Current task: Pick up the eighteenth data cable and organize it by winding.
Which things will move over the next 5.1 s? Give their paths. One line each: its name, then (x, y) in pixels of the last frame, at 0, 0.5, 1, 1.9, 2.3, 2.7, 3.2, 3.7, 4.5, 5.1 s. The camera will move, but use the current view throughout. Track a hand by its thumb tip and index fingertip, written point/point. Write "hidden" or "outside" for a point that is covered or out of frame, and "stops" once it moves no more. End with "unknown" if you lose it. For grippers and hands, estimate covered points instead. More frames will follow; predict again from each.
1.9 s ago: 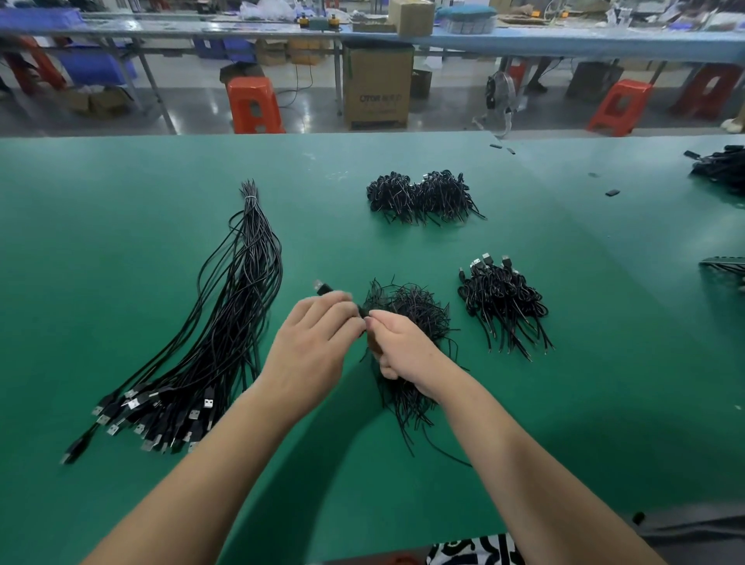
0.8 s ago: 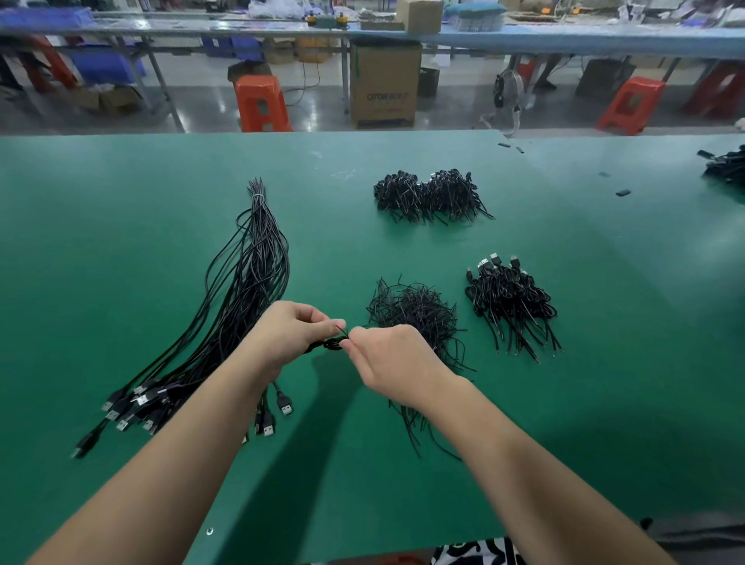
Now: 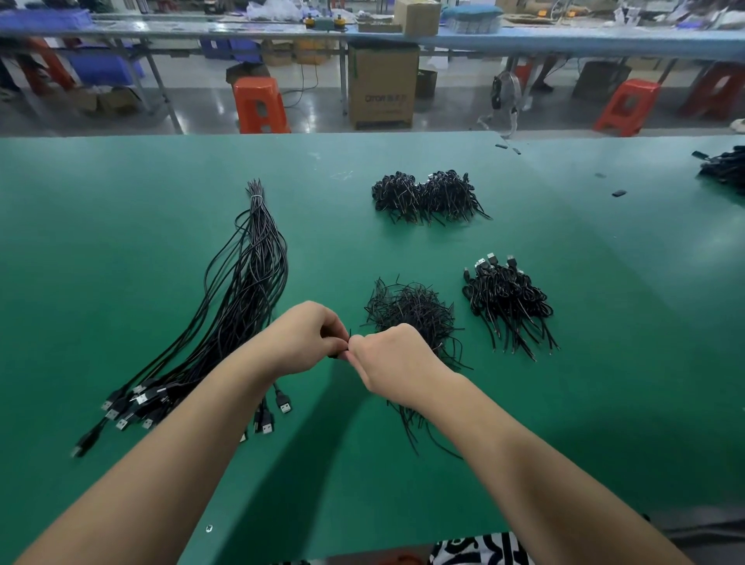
black USB data cable: (342, 351) (351, 340) (355, 304) (350, 307) (356, 310) (353, 309) (356, 311) stops
left hand: (341, 342)/(346, 349) (337, 331)/(333, 336) (346, 316)/(346, 323) (333, 302)/(335, 309) (331, 301)/(335, 303) (340, 302)/(341, 307) (342, 308)/(347, 311) (339, 306)/(341, 311) (339, 313)/(342, 315) (345, 307)/(344, 306)
right hand: (345, 343)/(365, 353) (349, 344)/(361, 329) (354, 305)/(352, 308) (348, 300)/(346, 303) (350, 294)/(353, 289) (361, 311)/(347, 282) (356, 300)/(350, 301) (362, 311)/(348, 295) (360, 298)/(377, 334) (357, 308)/(358, 338)

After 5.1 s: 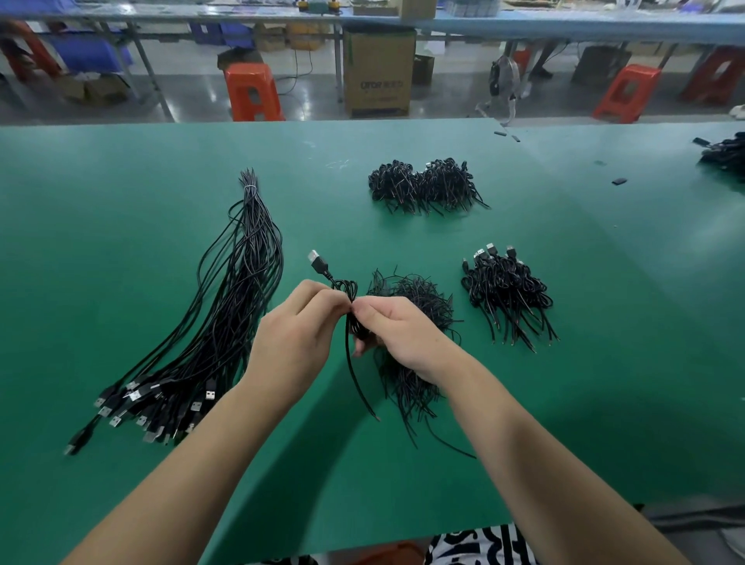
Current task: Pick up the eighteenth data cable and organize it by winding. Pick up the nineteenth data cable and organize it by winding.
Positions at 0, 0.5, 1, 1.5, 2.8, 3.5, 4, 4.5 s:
black USB data cable: (352, 309) (394, 302) (475, 281) (470, 282) hidden hidden hidden hidden
black USB data cable: hidden hidden hidden hidden (289, 373) (274, 344) (289, 341) (296, 346)
left hand: (342, 301)/(340, 300) (321, 305)/(307, 289) (284, 340)/(275, 322) (281, 342)/(274, 323) (257, 343)/(265, 310) (237, 350)/(250, 313) (269, 346)/(275, 343) (283, 359)/(287, 341)
right hand: (354, 301)/(356, 332) (387, 307)/(386, 308) (463, 266)/(477, 269) (478, 280)/(485, 282) (295, 374)/(291, 353) (310, 357)/(313, 360) (306, 346)/(318, 353) (301, 348)/(298, 341)

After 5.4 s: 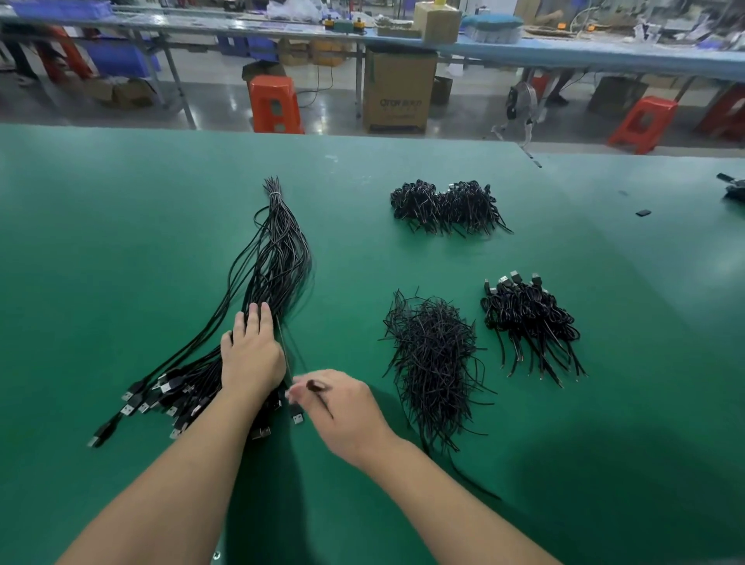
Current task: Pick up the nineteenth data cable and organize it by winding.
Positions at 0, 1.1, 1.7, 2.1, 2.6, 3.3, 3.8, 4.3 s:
black USB data cable: (291, 367) (418, 332) (395, 480) (394, 474) (379, 304) (345, 327) (360, 318) (342, 318)
left hand: (269, 345)/(259, 304) (376, 395)/(375, 420) (366, 275)/(396, 286) (339, 263)/(379, 274) (360, 332)/(356, 376) (322, 244)/(356, 252) (348, 321)/(357, 338) (337, 266)/(361, 276)
right hand: (295, 378)/(294, 401) (547, 127)/(507, 142) (353, 302)/(357, 320) (344, 300)/(349, 333) (384, 288)/(392, 313) (350, 332)/(359, 360) (376, 313)/(380, 339) (354, 335)/(359, 364)

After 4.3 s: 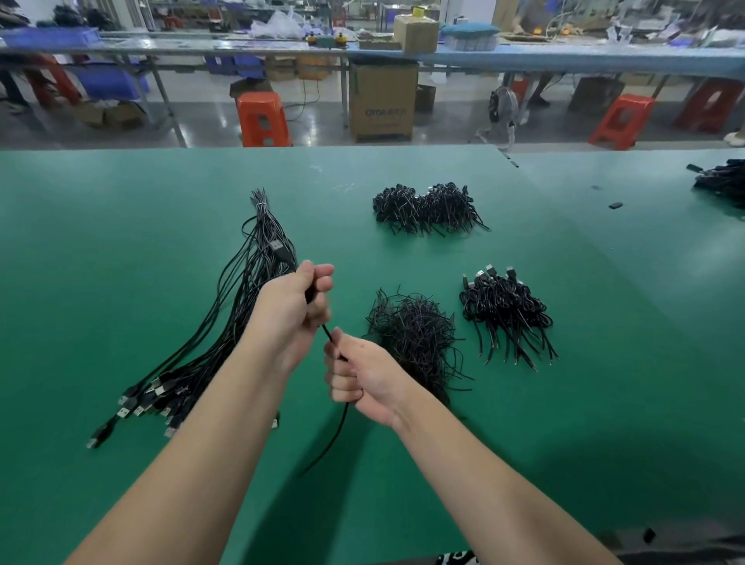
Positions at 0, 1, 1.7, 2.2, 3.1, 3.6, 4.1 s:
black USB data cable: (318, 312) (314, 315) (327, 331) (331, 351) (335, 355) (339, 347) (334, 341)
left hand: (311, 264)/(333, 273) (311, 280)/(335, 290) (339, 300)/(347, 331) (351, 319)/(355, 353) (357, 329)/(359, 363) (351, 315)/(350, 347) (330, 314)/(330, 345)
right hand: (331, 328)/(335, 354) (330, 330)/(329, 357) (311, 366)/(320, 350) (323, 373)/(337, 357) (326, 377)/(350, 362) (323, 366)/(345, 349) (335, 353)/(333, 335)

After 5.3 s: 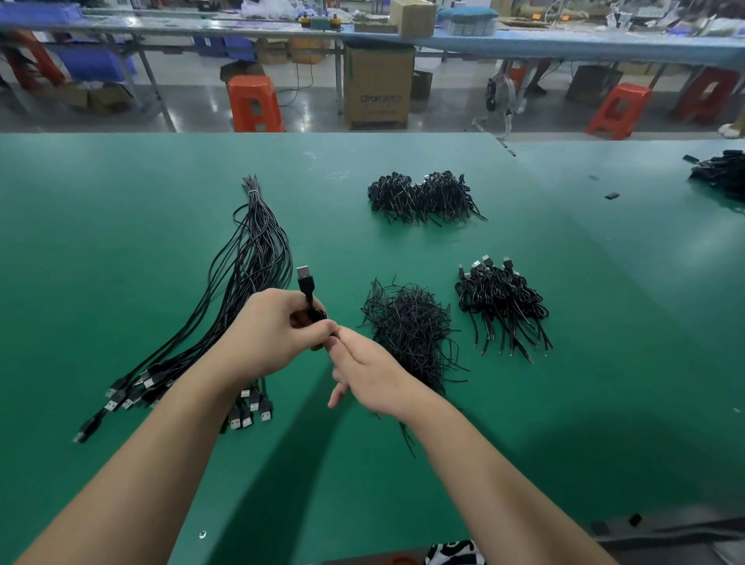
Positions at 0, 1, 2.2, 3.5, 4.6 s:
black USB data cable: (322, 326) (381, 292) (409, 299) (350, 322) (354, 317)
black twist tie: hidden hidden (358, 348) (340, 328) (345, 337)
left hand: (330, 325)/(323, 331) (364, 294)/(364, 292) (344, 352)/(336, 363) (330, 335)/(338, 336) (342, 344)/(330, 341)
right hand: (324, 338)/(308, 344) (384, 299)/(378, 323) (412, 304)/(405, 324) (356, 330)/(354, 352) (359, 321)/(342, 331)

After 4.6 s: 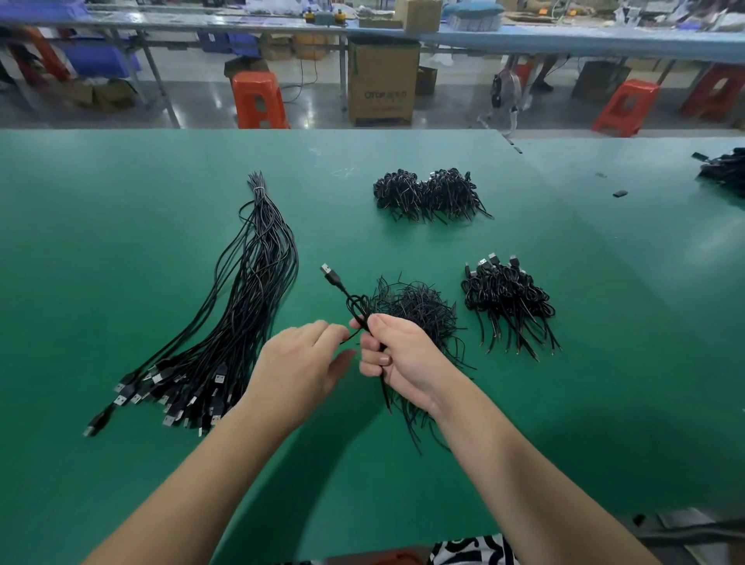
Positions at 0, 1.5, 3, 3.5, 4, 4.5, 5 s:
black USB data cable: (362, 315) (347, 327) (347, 354) (346, 352) (340, 333) (350, 322) (364, 329)
black twist tie: (353, 334) hidden hidden (348, 335) (333, 325) (339, 318) hidden
left hand: (350, 342)/(338, 339) (341, 313)/(342, 322) (349, 337)/(344, 346) (351, 342)/(353, 349) (328, 326)/(326, 335) (338, 319)/(340, 335) (343, 332)/(345, 331)
right hand: (367, 319)/(350, 328) (355, 324)/(353, 346) (358, 342)/(363, 347) (361, 347)/(360, 346) (344, 325)/(345, 307) (346, 314)/(347, 329) (360, 310)/(350, 312)

